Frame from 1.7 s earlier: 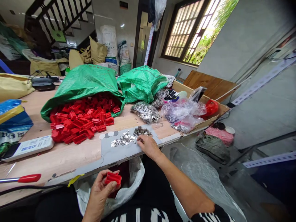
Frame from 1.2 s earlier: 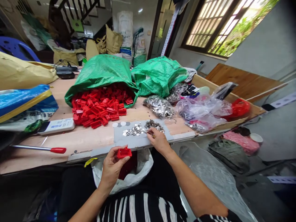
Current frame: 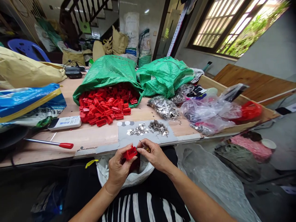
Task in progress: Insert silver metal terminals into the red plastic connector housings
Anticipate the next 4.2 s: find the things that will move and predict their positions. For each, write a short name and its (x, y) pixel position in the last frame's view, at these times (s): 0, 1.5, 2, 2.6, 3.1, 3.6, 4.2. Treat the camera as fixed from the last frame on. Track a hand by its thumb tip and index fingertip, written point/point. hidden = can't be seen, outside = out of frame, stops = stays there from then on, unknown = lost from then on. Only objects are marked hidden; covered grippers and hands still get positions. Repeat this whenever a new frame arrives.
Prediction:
red plastic connector housing: (131, 153) (127, 148) (131, 149) (132, 149) (133, 152) (128, 143) (129, 143)
small yellow-handled pick tool: (146, 147) (150, 138) (142, 148) (145, 147) (144, 149) (138, 145) (138, 146)
left hand: (134, 157)/(131, 147) (128, 151)/(125, 140) (132, 151)/(131, 139) (130, 149)/(130, 139) (137, 156)/(133, 147) (130, 147)/(132, 137) (131, 147)/(133, 137)
right hand: (138, 149)/(139, 150) (143, 138)/(143, 138) (135, 152)/(138, 149) (138, 148)/(141, 149) (135, 153)/(141, 151) (138, 146)/(135, 145) (138, 147)/(135, 147)

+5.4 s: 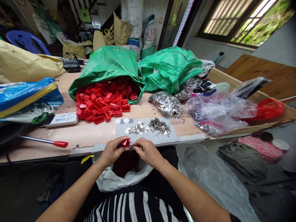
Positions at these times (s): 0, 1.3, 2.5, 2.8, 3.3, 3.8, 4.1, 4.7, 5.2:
red plastic connector housing: (126, 143) (126, 145) (125, 151) (126, 153) (127, 156) hidden hidden hidden hidden
small yellow-handled pick tool: (136, 146) (135, 147) (133, 151) hidden hidden hidden hidden hidden hidden
left hand: (128, 147)/(130, 139) (127, 149)/(130, 142) (122, 146)/(126, 147) (122, 147)/(126, 148) (124, 152)/(126, 153) (124, 161)/(123, 155) (123, 161)/(123, 157) (126, 162)/(126, 158) (125, 162)/(125, 159)
right hand: (135, 147)/(133, 148) (132, 148)/(130, 148) (131, 156)/(126, 146) (133, 152)/(127, 148) (130, 156)/(129, 150) (124, 126)/(123, 122) (115, 108)/(117, 104) (121, 109)/(120, 106) (114, 110)/(116, 106)

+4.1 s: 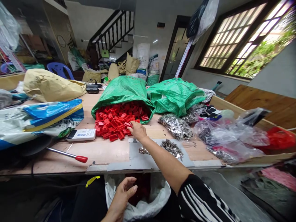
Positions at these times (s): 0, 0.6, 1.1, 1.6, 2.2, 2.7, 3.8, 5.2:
red plastic connector housing: hidden hidden (130, 128) (133, 172) (138, 176) (138, 172) (139, 184) (142, 190)
small yellow-handled pick tool: hidden hidden hidden hidden hidden (174, 159) (148, 177) (154, 177)
left hand: (137, 185)/(136, 180) (140, 186)/(139, 183) (140, 186)/(137, 183) (134, 175)/(133, 165) (138, 177)/(137, 172) (137, 175)/(136, 168) (136, 171)/(141, 178) (141, 175)/(142, 181)
right hand: (129, 128)/(130, 124) (134, 129)/(133, 126) (127, 130)/(129, 126) (136, 176)/(133, 173) (167, 155)/(166, 154) (169, 157)/(167, 156) (147, 180)/(142, 181) (147, 183)/(150, 181)

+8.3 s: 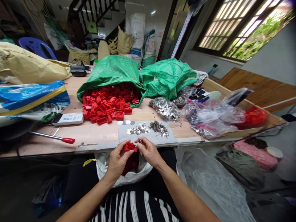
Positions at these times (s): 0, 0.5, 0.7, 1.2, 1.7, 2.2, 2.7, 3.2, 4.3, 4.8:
red plastic connector housing: (130, 147) (132, 146) (131, 146) (128, 141) stops
small yellow-handled pick tool: (142, 144) (142, 146) (141, 145) (138, 143) (138, 145) (135, 145) (137, 145) (135, 143) hidden hidden
left hand: (132, 150)/(130, 141) (133, 150)/(133, 142) (133, 149)/(133, 142) (129, 143)/(133, 136) (130, 144)/(134, 136) (131, 144)/(132, 139) stops

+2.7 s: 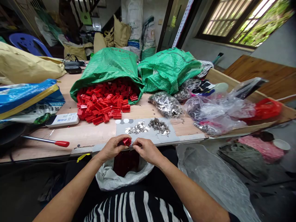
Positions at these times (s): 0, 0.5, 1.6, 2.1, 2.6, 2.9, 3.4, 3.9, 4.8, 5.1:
red plastic connector housing: (127, 142) (127, 141) (127, 142) (127, 143) (125, 149) (126, 150) (128, 152) (127, 155) hidden hidden
red plastic connector housing: hidden hidden hidden hidden hidden hidden hidden hidden (117, 116) (115, 122)
left hand: (128, 146)/(131, 139) (128, 146)/(132, 139) (128, 147)/(132, 140) (128, 147)/(132, 140) (121, 143)/(126, 145) (122, 145)/(125, 147) (124, 145)/(128, 146) (124, 151)/(124, 154) (122, 158)/(122, 155) (121, 155)/(121, 151)
right hand: (135, 146)/(133, 148) (133, 145)/(132, 147) (133, 145)/(132, 147) (133, 146)/(131, 145) (132, 154)/(126, 142) (132, 154)/(126, 147) (135, 147)/(130, 151) (127, 159)/(128, 153) (120, 119)/(118, 115) (119, 124)/(118, 120)

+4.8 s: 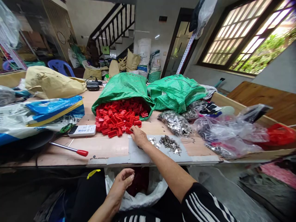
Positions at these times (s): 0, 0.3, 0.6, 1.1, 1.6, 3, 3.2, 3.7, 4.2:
red plastic connector housing: (129, 131) (129, 136) (131, 160) (137, 166) (138, 168) (141, 173) (143, 174) (148, 177) (144, 170)
small yellow-handled pick tool: hidden hidden hidden hidden hidden (150, 165) (156, 165) stops
left hand: (135, 174)/(133, 171) (135, 171)/(134, 167) (133, 164)/(129, 156) (138, 169)/(132, 160) (140, 172)/(134, 164) (139, 169)/(143, 161) (141, 169)/(144, 163) (146, 168)/(150, 166) (146, 175)/(145, 163)
right hand: (132, 135)/(130, 131) (132, 139)/(131, 135) (135, 168)/(133, 162) (163, 147)/(162, 146) (163, 145)/(162, 145) (151, 164)/(148, 166) (149, 168)/(150, 167) (151, 171)/(155, 170) (149, 167)/(152, 167)

